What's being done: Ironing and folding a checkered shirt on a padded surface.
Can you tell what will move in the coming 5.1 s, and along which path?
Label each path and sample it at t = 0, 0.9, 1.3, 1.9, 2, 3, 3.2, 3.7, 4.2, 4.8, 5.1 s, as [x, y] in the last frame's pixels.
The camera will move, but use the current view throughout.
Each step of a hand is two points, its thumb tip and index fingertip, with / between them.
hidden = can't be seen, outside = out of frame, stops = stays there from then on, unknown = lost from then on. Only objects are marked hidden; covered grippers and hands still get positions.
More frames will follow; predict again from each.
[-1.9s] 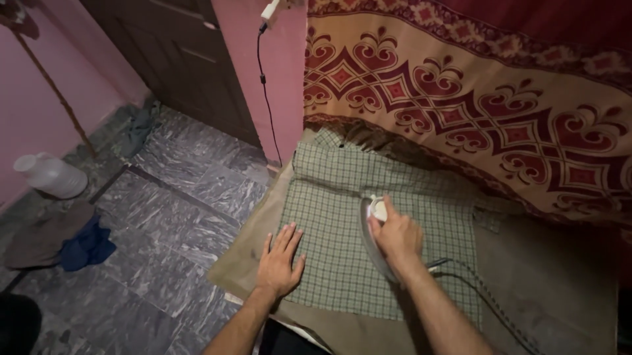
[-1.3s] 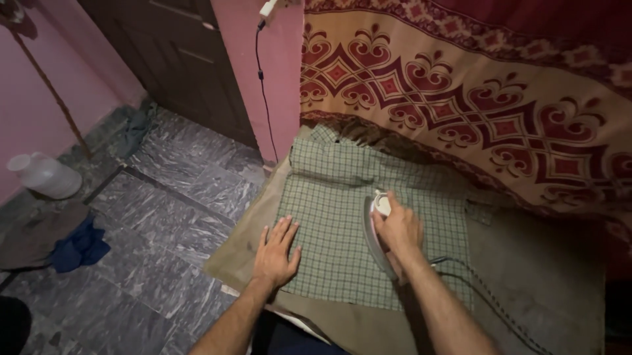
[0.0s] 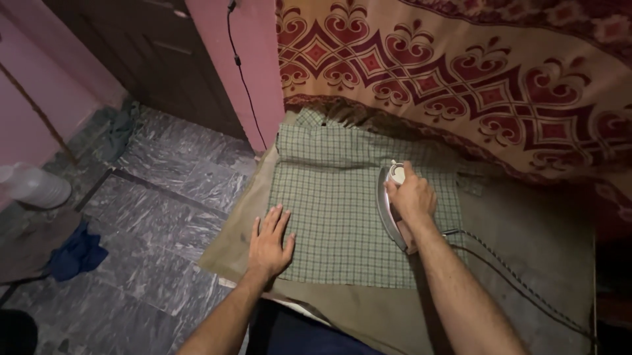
white clothes iron: [396, 205] [403, 239] [410, 225] [415, 211] [413, 216] [413, 238] [419, 226] [427, 216] [424, 252] [429, 241] [439, 223]
right hand: [386, 184]/[405, 165] [391, 217]/[413, 195] [401, 201]/[422, 184] [409, 187]/[429, 175] [406, 193]/[428, 177] [405, 215]/[427, 194] [413, 203]/[436, 182] [420, 194]/[441, 178] [417, 227]/[441, 208] [422, 216]/[446, 198] [432, 200]/[455, 184]

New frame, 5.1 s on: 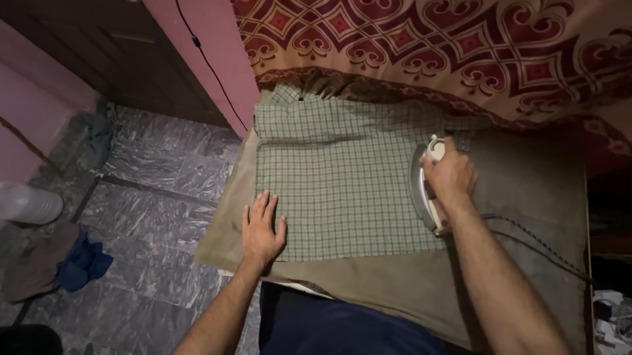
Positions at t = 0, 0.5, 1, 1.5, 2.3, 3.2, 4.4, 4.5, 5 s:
white clothes iron: [432, 183] [432, 182] [421, 208] [440, 198] [444, 222] [518, 197] [589, 261] stops
left hand: [282, 219]/[274, 197] [282, 219]/[274, 197] [280, 218]/[272, 196] [281, 218]/[274, 196] [281, 218]/[274, 196] [279, 222]/[274, 200] [281, 221]/[275, 202] [280, 223]/[275, 203] [277, 237]/[272, 217]
right hand: [422, 160]/[444, 141] [422, 159]/[443, 145] [410, 184]/[431, 159] [429, 173]/[453, 151] [433, 198]/[460, 175] [506, 168]/[531, 156] [583, 277]/[607, 282] [579, 278]/[605, 281] [465, 248]/[482, 246]

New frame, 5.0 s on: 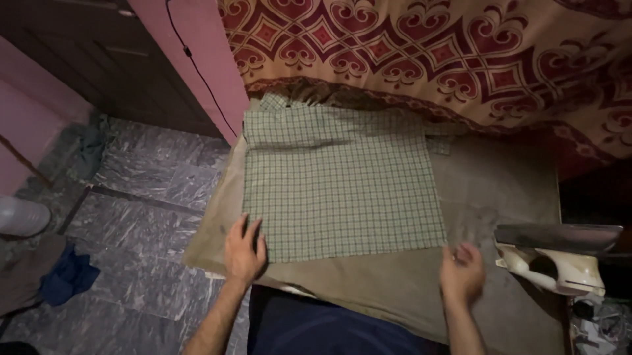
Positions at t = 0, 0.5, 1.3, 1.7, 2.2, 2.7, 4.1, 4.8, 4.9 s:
green checkered shirt: [339, 181] [341, 183] [341, 191] [327, 205] [319, 217] [317, 198] [329, 201] [333, 196] [330, 195]
left hand: [262, 239]/[257, 219] [254, 239]/[234, 231] [246, 267]/[233, 276] [241, 301]/[224, 303] [238, 339]/[224, 339] [251, 252]/[246, 254] [279, 185]/[264, 164] [253, 143]/[254, 148] [249, 140]/[251, 143]
right hand: [446, 249]/[463, 246] [421, 231]/[433, 231] [439, 258]/[443, 262] [436, 291]/[454, 302] [440, 318]/[454, 330] [350, 268]/[358, 246] [391, 166]/[405, 152] [405, 148]/[412, 143] [404, 149]/[410, 143]

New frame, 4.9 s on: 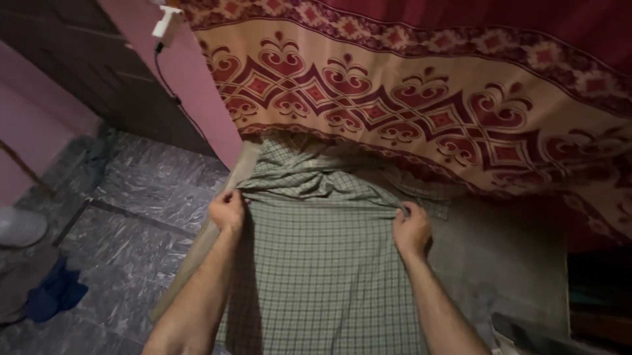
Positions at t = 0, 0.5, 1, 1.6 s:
left hand: [237, 190]/[240, 192] [294, 248]/[297, 221] [285, 247]/[271, 222] [287, 287]/[271, 260]
right hand: [399, 210]/[406, 203] [330, 256]/[331, 226] [329, 268]/[341, 235] [340, 301]/[359, 270]

